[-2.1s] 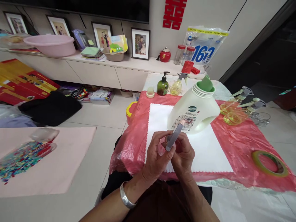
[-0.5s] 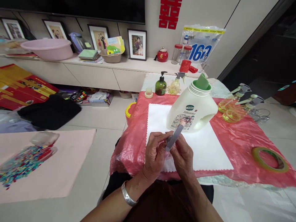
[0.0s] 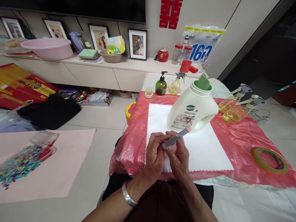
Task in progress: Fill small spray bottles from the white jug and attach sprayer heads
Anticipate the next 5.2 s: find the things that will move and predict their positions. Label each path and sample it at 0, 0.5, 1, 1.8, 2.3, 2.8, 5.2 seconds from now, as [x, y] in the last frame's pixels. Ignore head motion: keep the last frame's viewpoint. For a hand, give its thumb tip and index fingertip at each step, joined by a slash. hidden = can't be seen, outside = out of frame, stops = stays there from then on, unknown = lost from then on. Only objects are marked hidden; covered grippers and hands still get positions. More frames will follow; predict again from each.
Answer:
pink clear spray bottle: [167, 152] [167, 151] [167, 152] [170, 152] [166, 149] [167, 148] [172, 91]
grey sprayer head with pink nozzle: [176, 138] [176, 137] [176, 138] [177, 138] [178, 140] [179, 139] [178, 79]
left hand: [165, 143]/[170, 137] [164, 142]/[171, 136] [162, 142]/[170, 141] [176, 142]/[173, 139] [178, 147]/[172, 137] [174, 143]/[168, 132] [161, 118]/[163, 111]
right hand: [166, 143]/[167, 136] [165, 144]/[168, 136] [166, 144]/[169, 138] [165, 148]/[165, 141] [165, 148]/[164, 143] [166, 147]/[164, 140] unknown

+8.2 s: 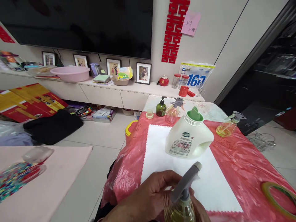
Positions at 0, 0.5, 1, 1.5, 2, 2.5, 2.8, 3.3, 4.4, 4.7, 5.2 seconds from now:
yellow ribbed spray bottle: [180, 211] [206, 193] [229, 178] [230, 125] [220, 117] [220, 114] [220, 113] [221, 111] [213, 104] [221, 107] [208, 181]
grey sprayer head with pale green nozzle: [186, 181] [159, 154] [146, 144] [148, 147] [147, 147] [147, 148] [147, 147] [147, 147] [147, 147] [147, 147] [145, 145]
left hand: [190, 202]/[188, 189] [169, 171]/[162, 154] [153, 148]/[151, 146] [152, 152]/[152, 148] [151, 152]/[152, 149] [151, 152]/[152, 149] [152, 152]/[152, 149] [152, 151]/[152, 148] [152, 151]/[152, 148] [151, 151]/[151, 148] [148, 148]/[148, 148]

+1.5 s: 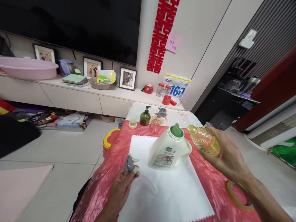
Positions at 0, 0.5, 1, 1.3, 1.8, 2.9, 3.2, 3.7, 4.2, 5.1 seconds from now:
yellow ribbed spray bottle: [204, 140] [197, 133] [197, 130] [197, 129] [197, 128] [192, 122] [197, 125] [188, 195] [174, 202] [150, 197]
grey sprayer head with pale green nozzle: [130, 165] [129, 164] [129, 165] [129, 165] [129, 165] [129, 165] [129, 165] [127, 163] [123, 168] [138, 176]
left hand: [135, 171]/[134, 165] [134, 170]/[134, 165] [134, 170]/[134, 165] [134, 170]/[135, 165] [134, 170]/[134, 165] [134, 169]/[134, 165] [134, 169]/[134, 165] [131, 166]/[131, 165] [129, 172]/[126, 173] [146, 194]/[141, 180]
right hand: [202, 147]/[205, 129] [203, 138]/[200, 122] [207, 134]/[201, 119] [208, 133]/[202, 118] [211, 132]/[201, 117] [206, 122]/[191, 114] [208, 129]/[201, 115] [186, 206]/[189, 176] [173, 213]/[177, 184] [144, 209]/[153, 178]

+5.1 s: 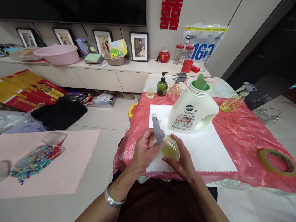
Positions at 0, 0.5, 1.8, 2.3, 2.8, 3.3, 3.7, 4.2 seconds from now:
yellow ribbed spray bottle: [170, 148] [173, 148] [174, 150] [175, 154] [173, 149] [175, 149] [175, 152] [175, 153]
grey sprayer head with pale green nozzle: [157, 129] [167, 131] [187, 138] [188, 139] [187, 140] [188, 143] [183, 145] [187, 149]
left hand: [166, 142]/[160, 133] [169, 143]/[170, 133] [183, 149]/[182, 138] [182, 155]/[183, 138] [186, 146]/[184, 138] [182, 144]/[180, 138] [178, 142]/[181, 138] [182, 143]/[181, 142]
right hand: [165, 155]/[172, 135] [168, 156]/[174, 136] [183, 144]/[179, 137] [178, 145]/[183, 142] [179, 148]/[180, 139] [181, 146]/[179, 137] [178, 147]/[184, 141] [182, 148]/[181, 136]

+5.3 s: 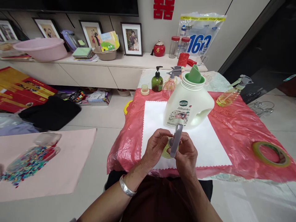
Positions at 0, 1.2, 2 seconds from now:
grey sprayer head with pale green nozzle: [176, 139] [179, 139] [173, 147]
left hand: [168, 136]/[171, 137] [166, 140]/[166, 133] [163, 140]/[165, 133]

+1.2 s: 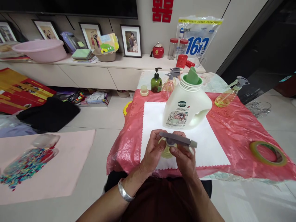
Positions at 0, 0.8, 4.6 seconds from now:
yellow ribbed spray bottle: [166, 149] [165, 147] [156, 92]
grey sprayer head with pale green nozzle: [178, 139] [171, 147] [157, 77]
left hand: [165, 140]/[166, 134] [162, 140]/[164, 133] [149, 122]/[151, 117]

